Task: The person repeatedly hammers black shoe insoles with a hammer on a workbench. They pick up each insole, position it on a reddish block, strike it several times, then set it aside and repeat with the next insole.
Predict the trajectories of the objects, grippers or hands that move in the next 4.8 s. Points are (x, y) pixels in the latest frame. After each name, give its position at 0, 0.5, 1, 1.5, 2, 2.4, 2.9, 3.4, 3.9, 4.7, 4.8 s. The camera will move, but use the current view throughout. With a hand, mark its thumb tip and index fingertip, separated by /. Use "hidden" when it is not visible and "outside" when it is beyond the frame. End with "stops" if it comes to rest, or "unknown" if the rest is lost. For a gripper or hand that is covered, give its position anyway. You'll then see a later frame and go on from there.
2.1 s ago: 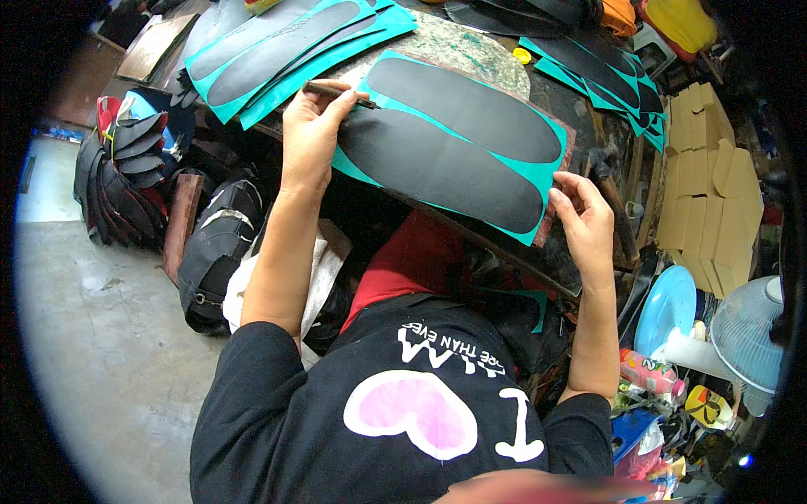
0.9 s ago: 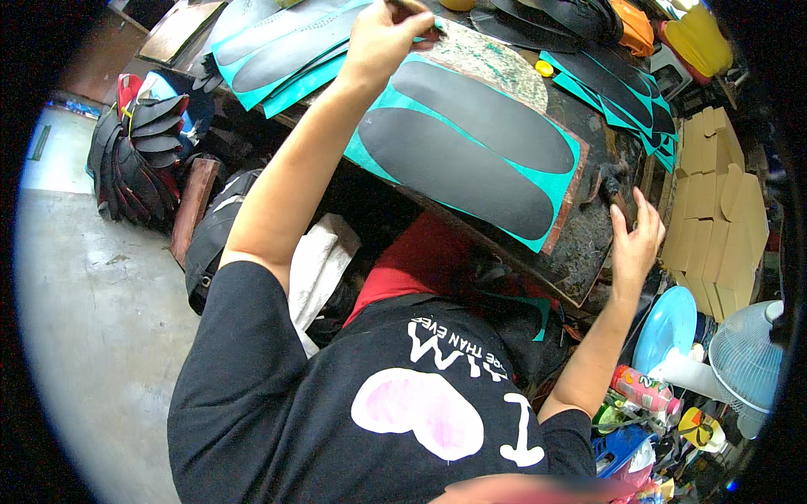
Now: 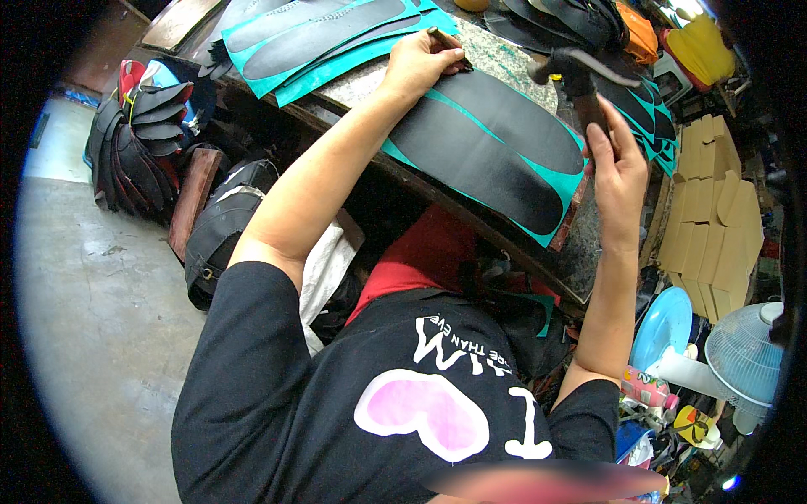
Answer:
claw hammer with wooden handle: (589, 110) (577, 99) (581, 85) (640, 101) (648, 109) (614, 120) (608, 129) (600, 133) (592, 153) stops
metal hole punch: (450, 48) (456, 47) (499, 55) (493, 54) (487, 56) (490, 57) (496, 60) (507, 63) (458, 21) (456, 50) (462, 49)
left hand: (462, 50)/(460, 49) (468, 48)/(465, 45) (501, 70)/(492, 58) (502, 65)/(494, 56) (494, 63)/(488, 57) (503, 60)/(499, 58) (513, 63)/(509, 63) (518, 66)/(510, 58) (476, 21)/(472, 21) (470, 50)/(465, 48) (473, 51)/(468, 50)
right hand: (591, 122)/(599, 95) (574, 112)/(585, 85) (576, 101)/(590, 62) (628, 119)/(650, 84) (643, 131)/(661, 96) (612, 136)/(622, 111) (608, 142)/(620, 117) (599, 146)/(613, 119) (591, 164)/(602, 143) stops

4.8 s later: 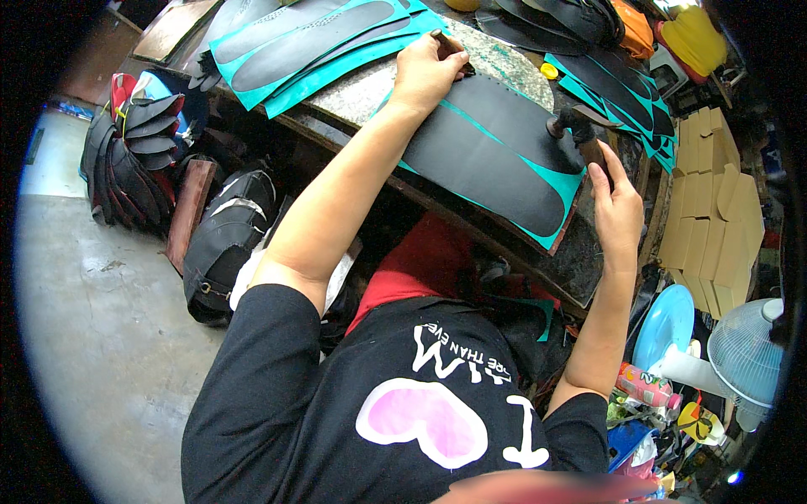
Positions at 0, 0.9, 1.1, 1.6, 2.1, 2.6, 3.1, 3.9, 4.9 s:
claw hammer with wooden handle: (590, 151) (624, 96) (632, 104) (667, 123) (662, 117) (646, 120) (603, 142) (576, 107) (592, 100)
metal hole punch: (454, 52) (464, 51) (488, 57) (478, 55) (484, 58) (493, 62) (451, 20) (460, 50) (511, 66)
left hand: (465, 53)/(460, 51) (476, 53)/(472, 50) (494, 67)/(485, 57) (491, 64)/(487, 53) (494, 62)/(488, 58) (504, 67)/(499, 65) (462, 22)/(462, 25) (471, 53)/(469, 49) (502, 78)/(501, 69)
right hand: (593, 162)/(601, 144) (620, 119)/(635, 87) (620, 121)/(645, 83) (648, 138)/(670, 99) (651, 138)/(664, 109) (640, 143)/(655, 112) (608, 156)/(616, 132) (574, 119)/(583, 94) (603, 121)/(618, 87)

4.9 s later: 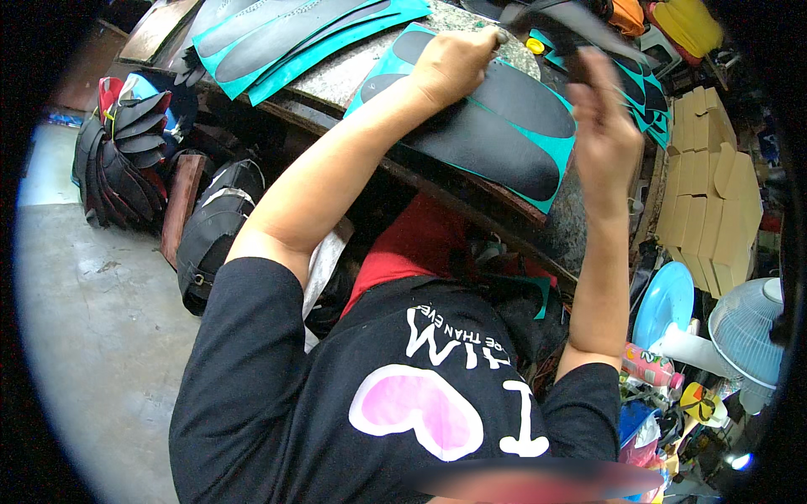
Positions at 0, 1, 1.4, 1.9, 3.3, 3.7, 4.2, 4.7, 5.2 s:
claw hammer with wooden handle: (576, 68) (588, 94) (553, 62) (633, 72) (564, 61) (658, 72) (588, 88) (567, 88) (575, 193)
metal hole punch: (494, 42) (440, 25) (476, 34) (465, 31) (484, 36) (459, 32) (448, 27) (453, 28) (394, 60)
left hand: (486, 54)/(485, 45) (455, 30)/(448, 29) (471, 42)/(463, 34) (473, 40)/(465, 31) (479, 45)/(471, 34) (472, 38)/(462, 33) (452, 24)/(443, 27) (463, 31)/(455, 32) (408, 53)/(406, 54)
right hand: (588, 88)/(602, 54) (593, 106)/(602, 80) (569, 75)/(579, 41) (615, 83)/(628, 49) (565, 75)/(576, 45) (641, 93)/(655, 59) (591, 99)/(598, 76) (568, 101)/(582, 80) (567, 203)/(569, 191)

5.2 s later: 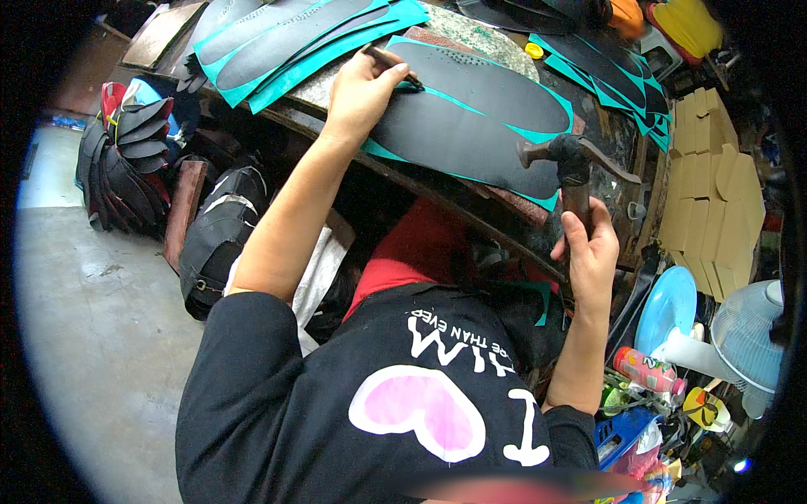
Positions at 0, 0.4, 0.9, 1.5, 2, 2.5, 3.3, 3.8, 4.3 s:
claw hammer with wooden handle: (575, 199) (562, 133) (564, 142) (586, 121) (580, 114) (581, 119) (637, 144) (662, 166) (665, 176)
metal hole punch: (392, 67) (377, 2) (347, 37) (434, 56) (440, 57) (446, 58) (471, 69) (475, 71) (486, 79)
teal sheet with two black insoles: (464, 116) (444, 78) (454, 84) stops
left hand: (407, 60)/(404, 61) (392, 8)/(382, 9) (367, 33)/(361, 32) (447, 60)/(440, 56) (450, 57)/(445, 54) (464, 62)/(458, 56) (484, 79)/(477, 68) (490, 82)/(481, 74) (497, 88)/(490, 78)
right hand: (566, 209)/(569, 197) (564, 145)/(554, 140) (562, 154)/(556, 148) (585, 137)/(595, 106) (575, 131)/(591, 98) (576, 132)/(593, 99) (612, 157)/(639, 122) (635, 176)/(663, 144) (632, 182)/(659, 149)

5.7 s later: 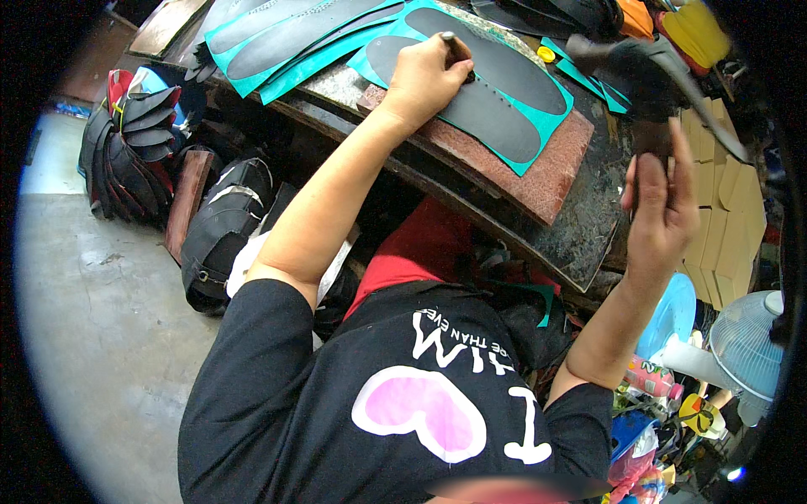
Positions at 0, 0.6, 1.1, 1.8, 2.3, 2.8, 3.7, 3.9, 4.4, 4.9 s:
claw hammer with wooden handle: (651, 139) (652, 123) (631, 129) (656, 149) (653, 151) (580, 161) (572, 112) (606, 118) (599, 127) (587, 136)
metal hole punch: (458, 54) (464, 55) (469, 60) (490, 67) (489, 71) (452, 41) (473, 57) (460, 56) (466, 59) (475, 64)
left hand: (473, 63)/(464, 53) (477, 64)/(470, 56) (479, 65)/(473, 61) (503, 81)/(494, 68) (499, 80)/(491, 71) (468, 42)/(466, 41) (477, 65)/(470, 56) (474, 62)/(466, 58) (481, 63)/(475, 61) (489, 74)/(484, 69)
right hand: (637, 155)/(659, 118) (632, 136)/(656, 102) (623, 152)/(641, 119) (628, 154)/(652, 119) (637, 165)/(660, 128) (580, 175)/(593, 146) (567, 126)/(586, 92) (600, 137)/(616, 105) (595, 141)/(609, 115) (583, 148)/(597, 120)

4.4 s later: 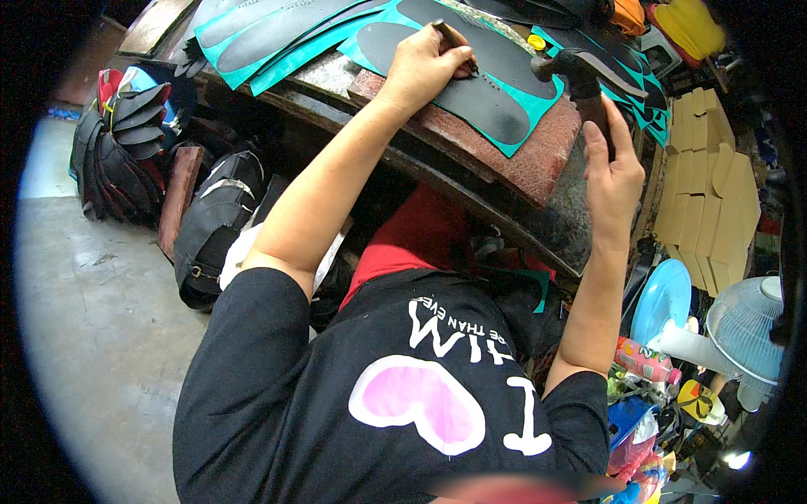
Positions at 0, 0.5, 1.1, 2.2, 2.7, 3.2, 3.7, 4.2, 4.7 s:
claw hammer with wooden handle: (591, 111) (579, 120) (584, 126) (648, 122) (632, 123) (582, 132) (577, 102) (660, 135) (585, 136)
metal hole punch: (456, 47) (466, 51) (457, 47) (459, 48) (463, 53) (433, 34) (482, 59) (466, 54) (446, 50)
left hand: (471, 50)/(466, 48) (480, 61)/(475, 56) (471, 47)/(465, 42) (473, 58)/(465, 47) (475, 61)/(468, 55) (452, 40)/(447, 39) (480, 64)/(473, 51) (478, 66)/(471, 57) (459, 52)/(450, 50)
right hand: (588, 125)/(601, 100) (576, 132)/(589, 105) (580, 139)/(594, 114) (624, 126)/(644, 91) (617, 143)/(633, 113) (578, 142)/(591, 119) (580, 112)/(604, 77) (630, 142)/(653, 106) (581, 146)/(595, 122)

